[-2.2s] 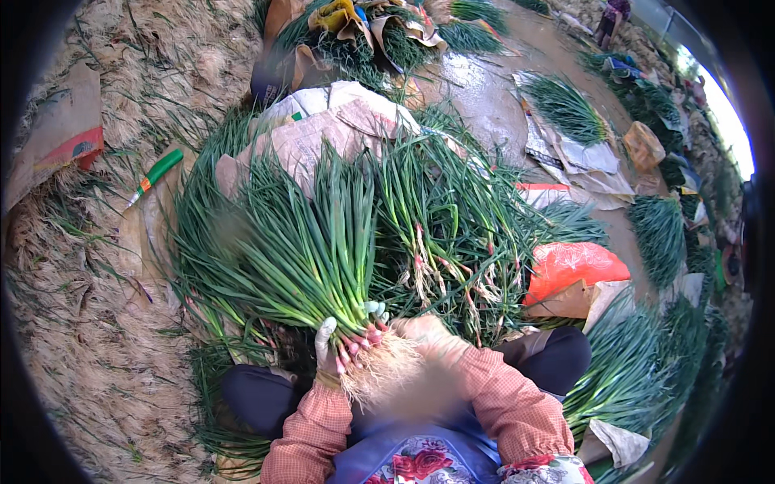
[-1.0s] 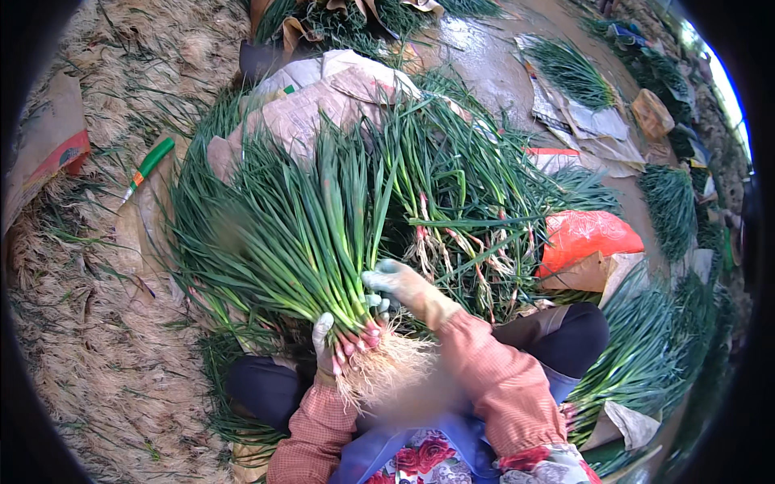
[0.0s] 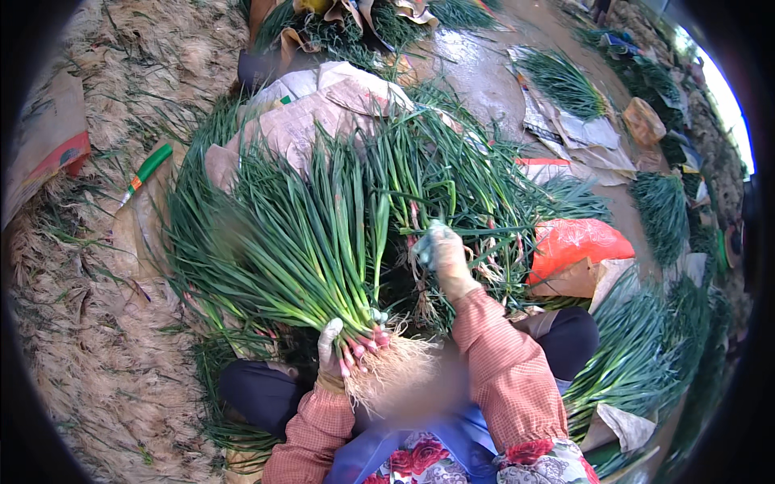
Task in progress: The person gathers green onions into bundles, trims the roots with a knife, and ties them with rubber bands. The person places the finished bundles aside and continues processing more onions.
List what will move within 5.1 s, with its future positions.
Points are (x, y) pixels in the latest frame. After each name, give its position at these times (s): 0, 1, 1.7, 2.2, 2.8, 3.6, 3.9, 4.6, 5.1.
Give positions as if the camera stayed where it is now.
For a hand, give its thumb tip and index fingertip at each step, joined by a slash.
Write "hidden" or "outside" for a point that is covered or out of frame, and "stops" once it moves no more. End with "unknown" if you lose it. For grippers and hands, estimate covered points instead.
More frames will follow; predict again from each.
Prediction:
large bundle of green onions: (315, 272) (293, 268) (316, 261) (314, 261) (312, 264) (303, 263) (310, 256) (279, 278) (210, 313)
left hand: (331, 315)/(370, 311) (297, 319)/(334, 313) (319, 305)/(372, 316) (324, 311)/(362, 304) (308, 324)/(353, 309) (306, 318)/(348, 309) (318, 315)/(357, 309) (273, 336)/(316, 297) (176, 364)/(202, 292)
right hand: (433, 225)/(421, 236) (451, 220)/(436, 227) (392, 323)/(392, 321) (380, 269)/(377, 272) (366, 254)/(379, 251) (352, 266)/(351, 264) (371, 256)/(369, 261) (477, 175)/(469, 180) (459, 209)/(462, 184)

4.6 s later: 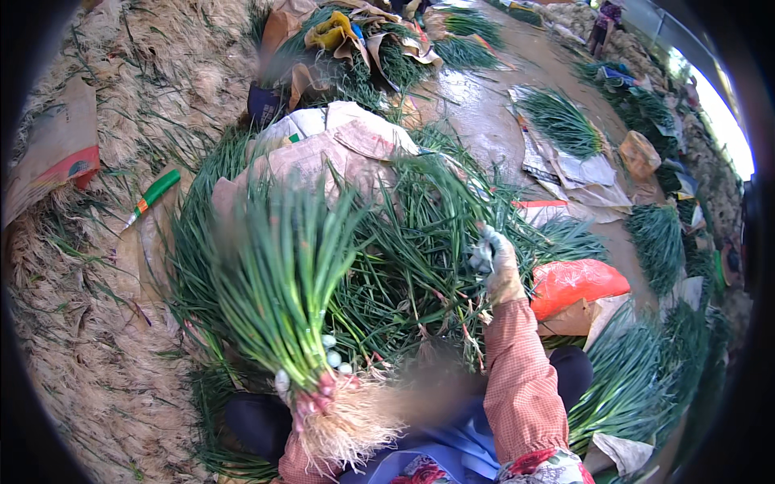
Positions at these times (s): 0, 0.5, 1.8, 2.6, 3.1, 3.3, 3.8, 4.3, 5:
large bundle of green onions: (291, 315) (226, 347) hidden outside outside stops
small bunch of green onions: hidden hidden hidden hidden (213, 320) (213, 320) (238, 297) (225, 318) (211, 319)
left hand: (284, 371)/(328, 336) (198, 397)/(228, 331) unknown
right hand: (486, 223)/(478, 227) (468, 256)/(471, 231) outside outside (209, 438)/(196, 424) (266, 320)/(264, 315) (287, 337)/(293, 335) (286, 351)/(281, 343) (299, 388)/(292, 383)

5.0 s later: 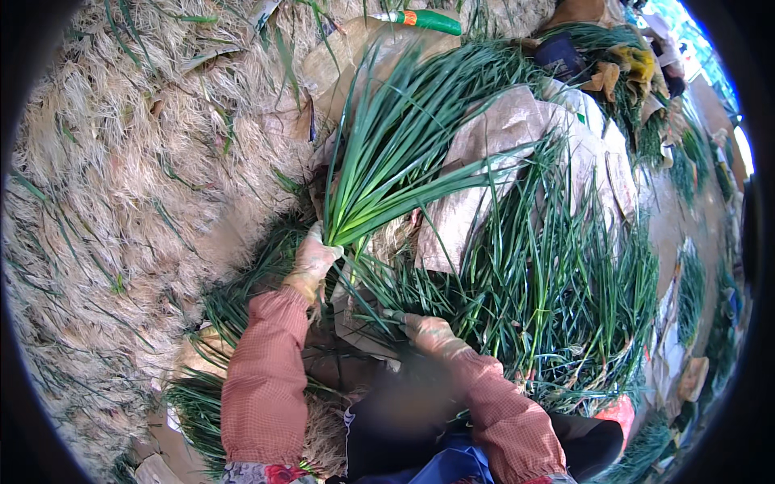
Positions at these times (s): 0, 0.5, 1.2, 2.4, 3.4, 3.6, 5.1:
small bunch of green onions: (369, 188) (367, 204) (232, 363) (234, 337) stops
pale pink woven sack: (496, 163) (496, 163) (496, 163) (576, 224) hidden hidden hidden
tan sack sheet: (351, 67) (351, 67) (351, 67) (360, 75) (474, 110) (483, 170) (514, 192)
pile of green onions with roots: (418, 109) (418, 109) (418, 109) (418, 109) (591, 188) (583, 211) (589, 199)
left hand: (342, 249)/(337, 220) (352, 262)/(339, 231) (289, 388)/(284, 384) (334, 127)/(342, 131) (463, 147)/(470, 150) (438, 228)/(449, 228) (543, 276)/(537, 251)
right hand: (404, 330)/(398, 317) (427, 362)/(415, 327) (542, 296)/(552, 280) (533, 205)/(541, 199) (653, 192)/(652, 193) (633, 238)/(631, 241) (634, 247)/(638, 250)

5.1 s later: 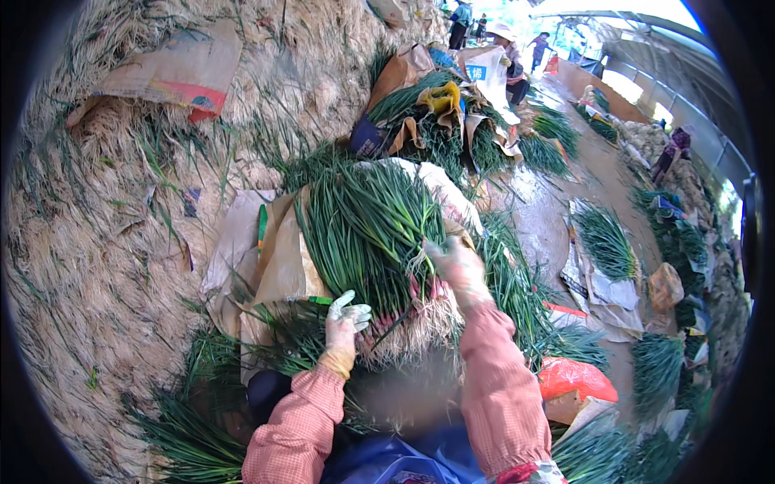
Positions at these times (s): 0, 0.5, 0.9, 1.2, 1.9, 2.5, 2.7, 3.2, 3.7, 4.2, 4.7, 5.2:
slim bundle of green onions: (406, 230) (401, 283) (375, 293) (374, 280) (386, 305) (364, 284) (386, 284) (371, 310) (353, 319) (375, 307) (375, 291) (389, 309)
left hand: (365, 306)/(360, 292) (413, 318)/(420, 307) (414, 321)/(424, 314) (416, 299)/(419, 298) (410, 341)/(414, 339) (399, 307)/(403, 299) (419, 307)/(416, 302) (389, 361)/(394, 352) (383, 359)/(383, 343) (389, 349)/(395, 336) (418, 318)/(416, 310) (420, 351)/(413, 335)
right hand: (441, 250)/(456, 250) (432, 308)/(427, 315) (489, 270)/(481, 265) (430, 314)/(437, 309) (404, 309)/(398, 316) (425, 305)/(440, 287) (416, 325)/(424, 314) (392, 322)/(385, 325) (471, 283)/(458, 272) (444, 313)/(446, 302) (422, 344)/(429, 338) (409, 316)/(417, 313)

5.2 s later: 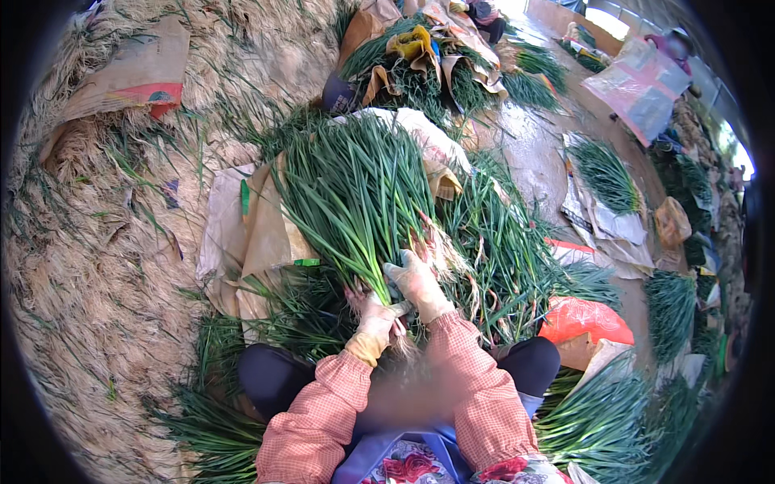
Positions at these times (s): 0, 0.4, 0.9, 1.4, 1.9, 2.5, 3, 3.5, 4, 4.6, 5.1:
slim bundle of green onions: (366, 264) (354, 274) (350, 264) (364, 250) (349, 269) (313, 258) (333, 233) (355, 257) (349, 268) (369, 272) (366, 258)
left hand: (405, 303)/(395, 287) (394, 304)/(389, 293) (380, 287)/(386, 286) (390, 272)/(387, 267) (383, 298)/(376, 287) (338, 264)/(330, 247) (381, 252)/(384, 242) (401, 292)/(400, 288) (389, 294)/(393, 290) (402, 298)/(410, 296) (408, 279)/(406, 276)
right hand: (386, 267)/(396, 264) (451, 237)/(437, 231) (431, 252)/(423, 256) (404, 313)/(399, 303) (387, 263)/(382, 261) (441, 327)/(437, 321) (421, 237)/(427, 238) (392, 268)/(397, 268) (401, 272)/(396, 277) (403, 266)/(402, 270) (432, 259)/(427, 267)

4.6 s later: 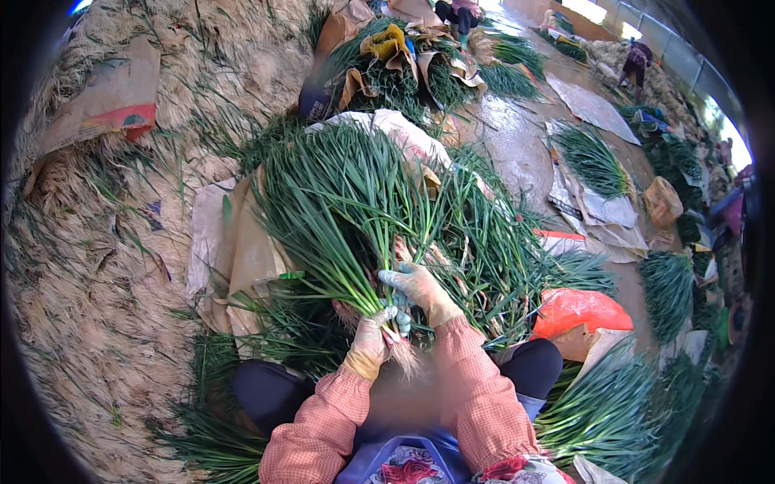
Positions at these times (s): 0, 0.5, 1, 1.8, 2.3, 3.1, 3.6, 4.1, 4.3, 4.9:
slim bundle of green onions: (351, 281) (348, 266) (347, 281) (273, 248) (313, 271) (327, 292) (327, 292) (313, 288) (292, 272) (316, 268)
left hand: (387, 304)/(395, 301) (393, 283)/(390, 281) (381, 309)/(382, 302) (285, 264)/(299, 242) (364, 287)/(365, 277) (376, 322)/(374, 316) (366, 328)/(372, 317) (354, 305)/(356, 300) (348, 281)/(347, 278) (339, 285)/(354, 269)
right hand: (385, 272)/(385, 276) (415, 262)/(411, 270) (396, 275)/(384, 284) (450, 227)/(455, 224) (408, 254)/(403, 252) (373, 282)/(372, 284) (360, 289)/(350, 296) (383, 253)/(364, 249) (377, 224)/(359, 221) (378, 243)/(390, 238)

